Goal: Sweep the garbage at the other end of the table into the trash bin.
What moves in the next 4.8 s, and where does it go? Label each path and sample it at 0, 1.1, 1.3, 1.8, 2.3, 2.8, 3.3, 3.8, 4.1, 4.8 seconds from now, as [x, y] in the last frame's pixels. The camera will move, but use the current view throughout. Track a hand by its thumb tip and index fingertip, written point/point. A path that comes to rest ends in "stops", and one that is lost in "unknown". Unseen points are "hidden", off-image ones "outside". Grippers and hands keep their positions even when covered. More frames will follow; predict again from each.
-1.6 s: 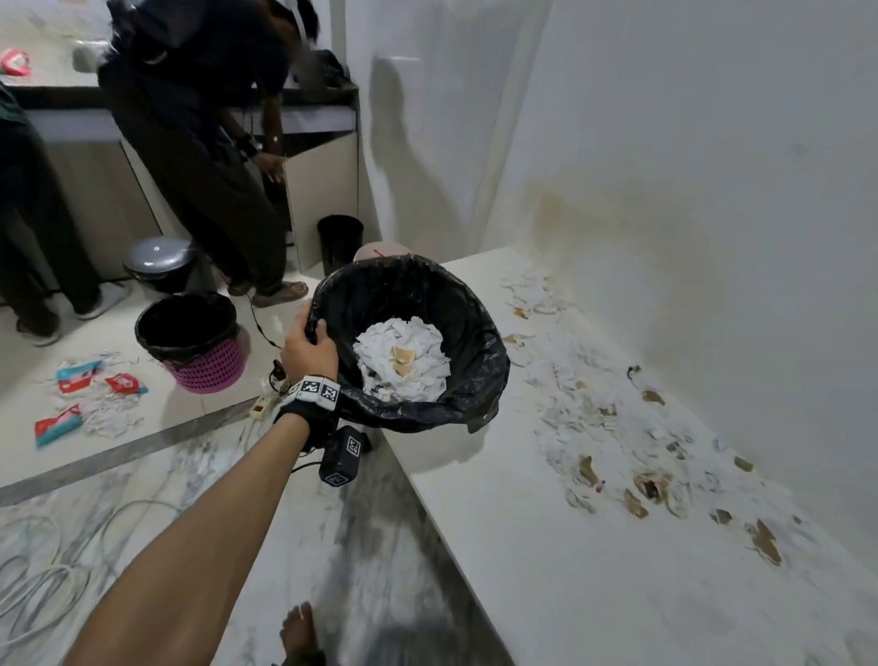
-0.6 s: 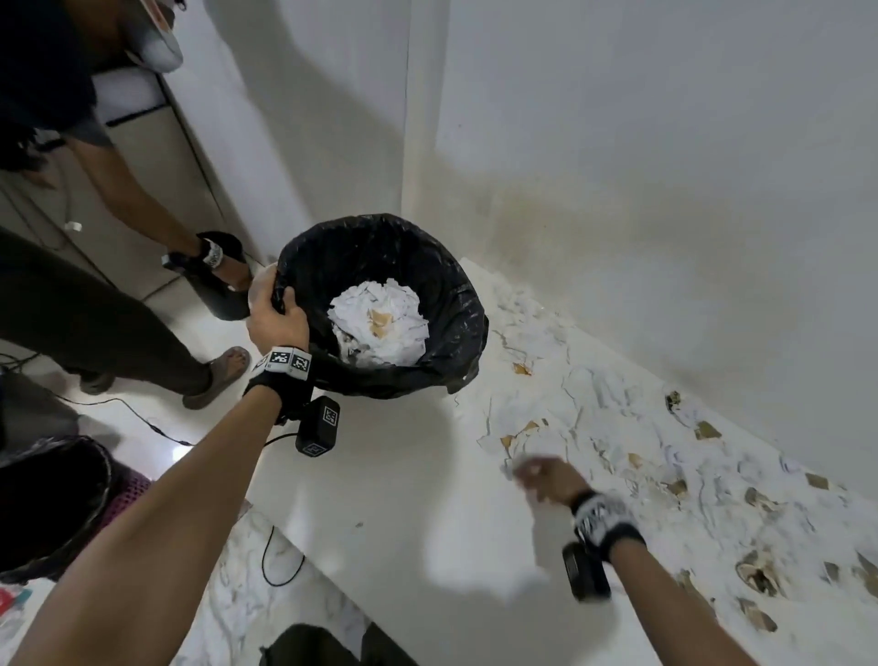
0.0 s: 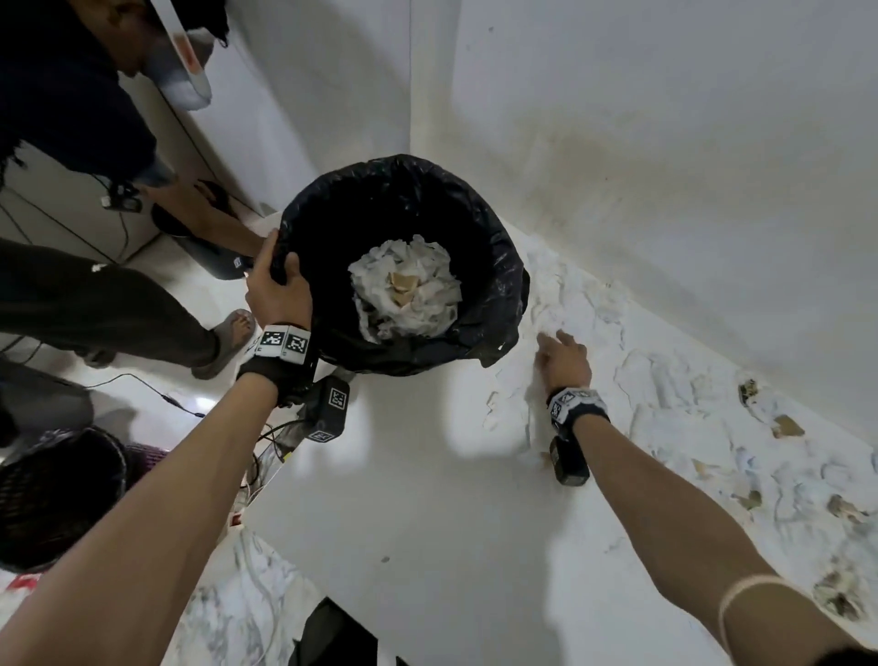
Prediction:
trash bin with black liner: [402, 266] [430, 220] [408, 206] [396, 198] [387, 212] [418, 197] [454, 247] [445, 301] [445, 310] [441, 322]
handful of white paper scraps: [554, 327] [447, 217] hidden hidden hidden hidden hidden hidden hidden hidden
handful of white paper scraps: hidden hidden hidden hidden [539, 422] [539, 422] [530, 407] [619, 323] [511, 237] hidden
left hand: [288, 259]/[276, 230] [337, 171]/[335, 147] [315, 167]/[311, 145] [295, 175]/[284, 158] [287, 197]/[274, 176] [310, 176]/[294, 154] [348, 217]/[339, 194] [341, 257]/[340, 232] [353, 266]/[353, 240] [328, 294]/[319, 268]
right hand: [546, 357]/[540, 344] [426, 237]/[432, 225] [501, 176]/[494, 162] [509, 288]/[525, 254] [531, 286]/[561, 275] [537, 316]/[569, 305] [521, 414]/[525, 393] [613, 314]/[634, 303] [524, 237]/[541, 232] [594, 382]/[620, 363]

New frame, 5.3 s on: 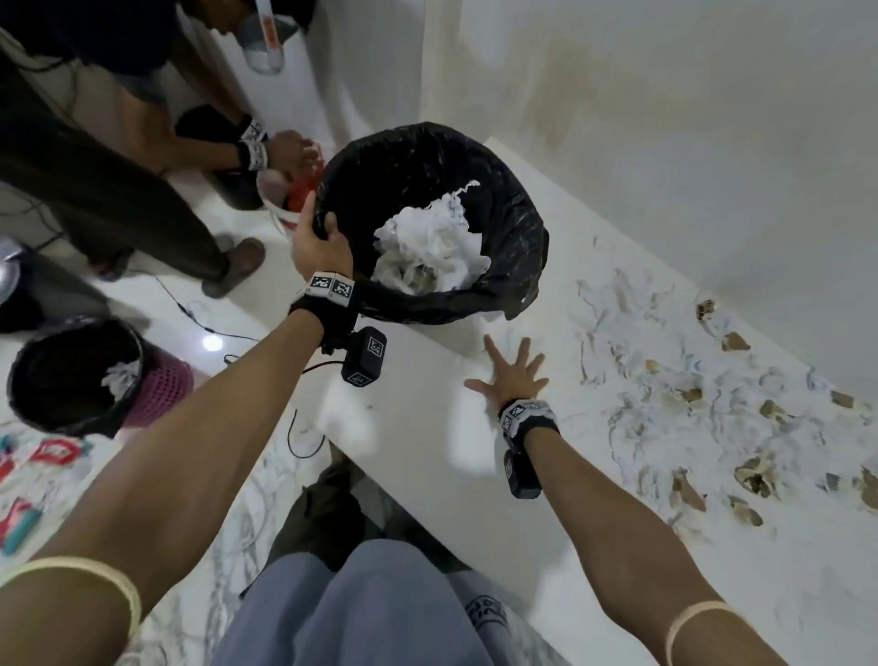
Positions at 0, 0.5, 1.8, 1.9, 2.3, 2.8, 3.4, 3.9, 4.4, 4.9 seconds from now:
trash bin with black liner: [429, 224] [422, 238] [476, 235] [483, 238] [498, 242] [502, 239] [507, 242] [519, 246] [522, 235] [544, 229]
handful of white paper scraps: hidden hidden hidden hidden hidden [599, 342] [617, 360] [686, 154] [519, 234] hidden
left hand: [324, 216]/[308, 196] [318, 231]/[303, 208] [398, 165]/[403, 157] [399, 171]/[406, 158] [405, 199]/[415, 166] [408, 220]/[404, 177] [410, 226]/[408, 181] [425, 213]/[432, 164] [448, 186]/[446, 152] [472, 174]/[479, 144]
right hand: [461, 381]/[487, 340] [542, 356]/[537, 350] [596, 301]/[604, 301] [568, 340]/[582, 339] [499, 418]/[495, 400] [592, 358]/[603, 332] [617, 362]/[610, 351] [680, 158]/[683, 129] [497, 246]/[525, 216] [641, 209]/[643, 202]

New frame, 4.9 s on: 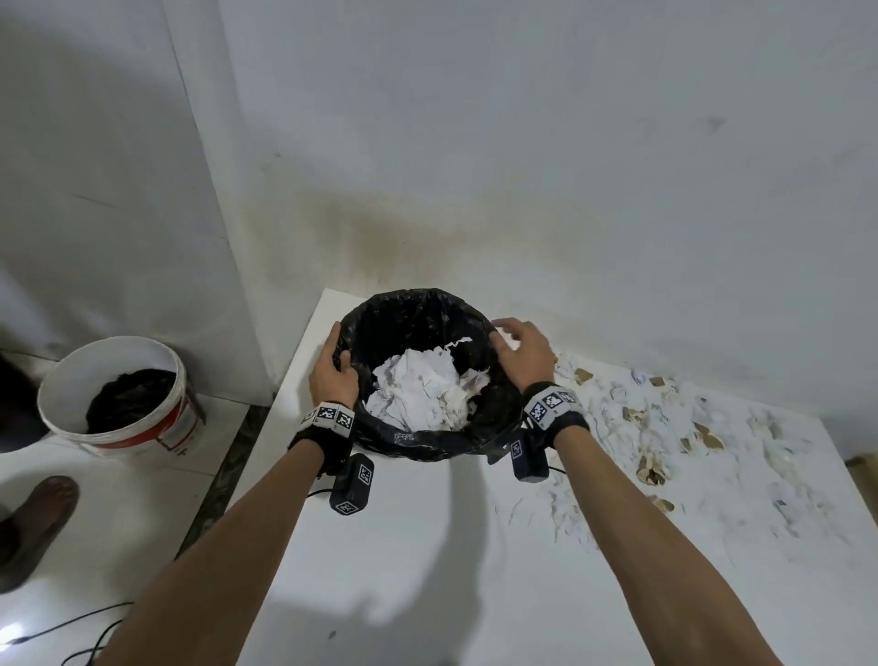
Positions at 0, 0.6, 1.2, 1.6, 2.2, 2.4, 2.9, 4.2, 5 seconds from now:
trash bin with black liner: [427, 373] [393, 329] [398, 328] [407, 331] [410, 331] [408, 339] [419, 388] [429, 418] [417, 390]
handful of white paper scraps: hidden [498, 381] [501, 427] [517, 337] [430, 337] hidden hidden hidden hidden
handful of white paper scraps: hidden hidden hidden [585, 503] [585, 503] [585, 503] [585, 503] [504, 381] hidden
left hand: [343, 353]/[337, 324] [309, 348]/[288, 326] [316, 354]/[298, 329] [324, 342]/[308, 316] [325, 340]/[313, 311] [321, 349]/[309, 320] [332, 423]/[311, 394] [345, 441]/[321, 412] [329, 403]/[312, 371]
right hand: [493, 333]/[491, 326] [490, 391]/[509, 349] [501, 439]/[495, 431] [510, 336]/[513, 333] [414, 342]/[416, 329] [481, 312]/[484, 298] [528, 498]/[567, 468] [476, 364]/[467, 346] [513, 356]/[517, 337]

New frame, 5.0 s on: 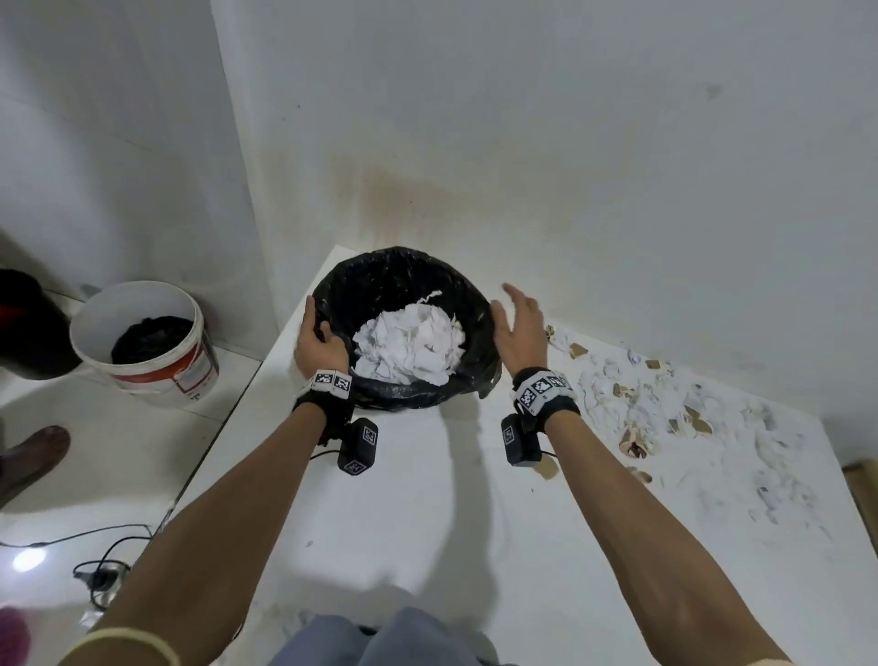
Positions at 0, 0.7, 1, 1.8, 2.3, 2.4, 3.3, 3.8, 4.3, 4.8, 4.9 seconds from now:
trash bin with black liner: [405, 328] [394, 326] [394, 326] [400, 330] [430, 349] [433, 351] [404, 337] [408, 326] [399, 296] [375, 261] [370, 257]
brown cardboard scrap: [546, 468] [546, 468] [546, 468] [541, 463] [559, 358] [532, 348] [472, 357] [476, 343] [460, 304] [406, 271] [403, 269]
crumpled white paper wad: hidden [530, 403] [530, 403] [530, 403] [530, 403] [530, 403] [530, 403] [528, 386] [454, 266] hidden hidden
left hand: [322, 329]/[309, 299] [304, 325]/[291, 300] [303, 327]/[290, 301] [313, 330]/[300, 304] [345, 342]/[331, 315] [349, 345]/[335, 318] [322, 361]/[300, 341] [329, 345]/[308, 325] [326, 301]/[308, 281] [295, 263]/[278, 244] [292, 263]/[273, 245]
right hand: [496, 302]/[504, 287] [435, 482]/[440, 466] [485, 476]/[474, 477] [538, 472]/[526, 463] [555, 349]/[548, 339] [530, 339]/[519, 328] [519, 416]/[528, 378] [528, 393]/[523, 382] [446, 276]/[447, 257] [471, 297]/[485, 285] [460, 330]/[478, 309]

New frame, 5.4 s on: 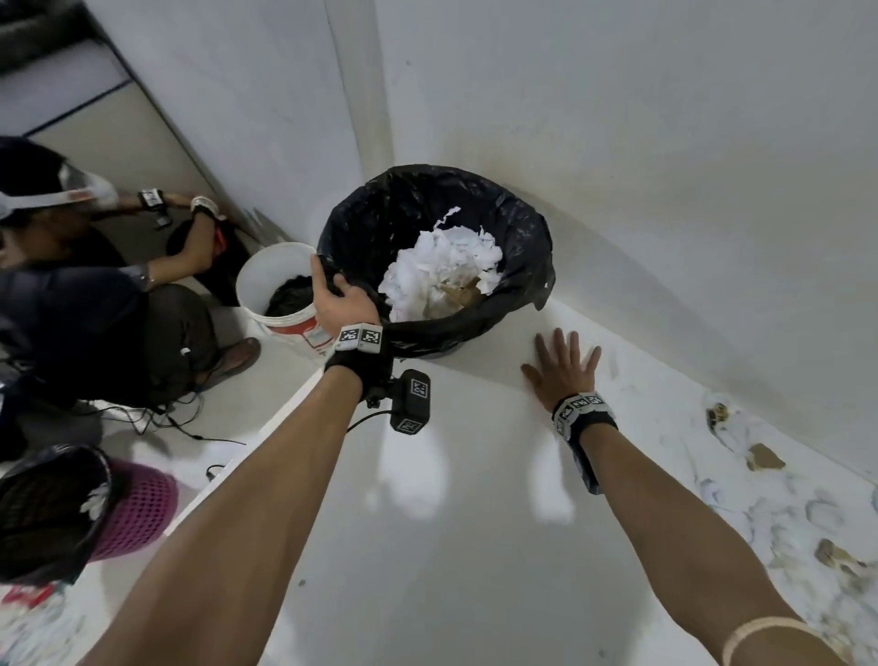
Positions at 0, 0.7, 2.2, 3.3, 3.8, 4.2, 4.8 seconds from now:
trash bin with black liner: [435, 261] [443, 261] [481, 358] [503, 378] [516, 404] [547, 451] [497, 414]
brown cardboard scrap: [461, 294] [469, 293] [503, 416] [522, 428] [537, 454] [570, 510] [512, 468]
pinch of white paper bits: hidden hidden hidden [623, 530] [700, 536] [637, 460] hidden
left hand: [333, 278]/[312, 259] [343, 284]/[319, 265] [376, 347]/[365, 314] [381, 396]/[364, 363] [397, 422]/[379, 388] [426, 446]/[408, 406] [374, 414]/[361, 380]
right hand: [527, 365]/[540, 338] [592, 385]/[621, 363] [548, 354]/[542, 346] [636, 556]/[615, 541] [717, 544]/[692, 537] [672, 466]/[627, 449] [627, 549]/[641, 523]

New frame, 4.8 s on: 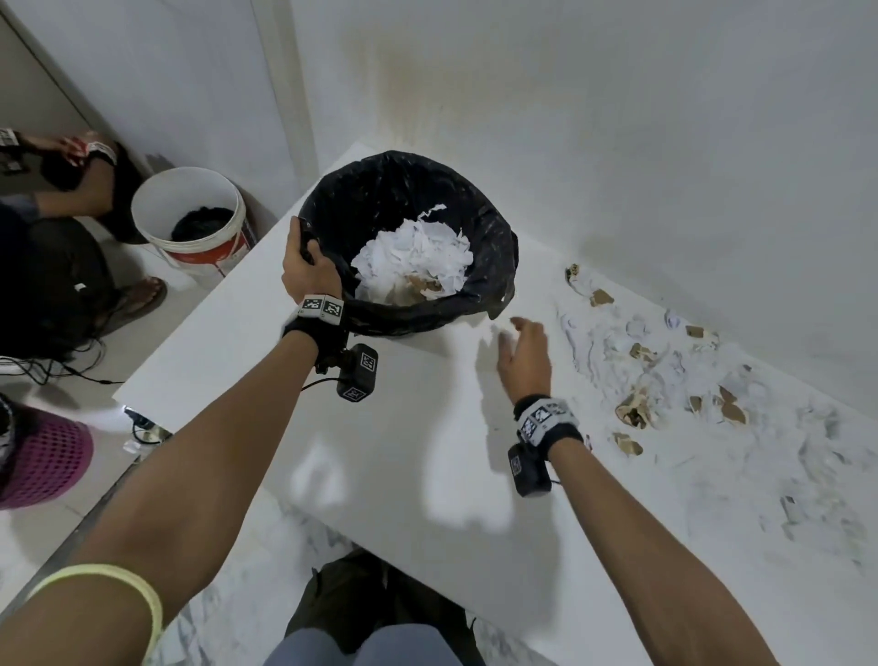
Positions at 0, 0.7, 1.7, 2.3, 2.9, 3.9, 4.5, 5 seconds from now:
trash bin with black liner: [407, 244] [389, 232] [437, 258] [475, 283] [509, 314] [494, 358] [467, 352] [454, 353]
brown cardboard scrap: [421, 286] [407, 272] [450, 298] [484, 326] [519, 355] hidden hidden hidden
white paper scraps with red mark: [579, 456] [579, 456] [579, 456] [579, 456] [591, 457] [545, 337] hidden hidden
left hand: [309, 245]/[294, 221] [289, 237]/[271, 212] [341, 252]/[326, 228] [383, 271]/[370, 245] [416, 306]/[402, 282] [399, 359]/[382, 332] [366, 377]/[345, 353] [361, 400]/[335, 381]
right hand: [504, 334]/[514, 321] [489, 371]/[515, 350] [503, 424]/[517, 398] [554, 467]/[591, 420] [601, 458]/[586, 456] [552, 346]/[543, 322] [564, 482]/[603, 440] [587, 462]/[574, 455]

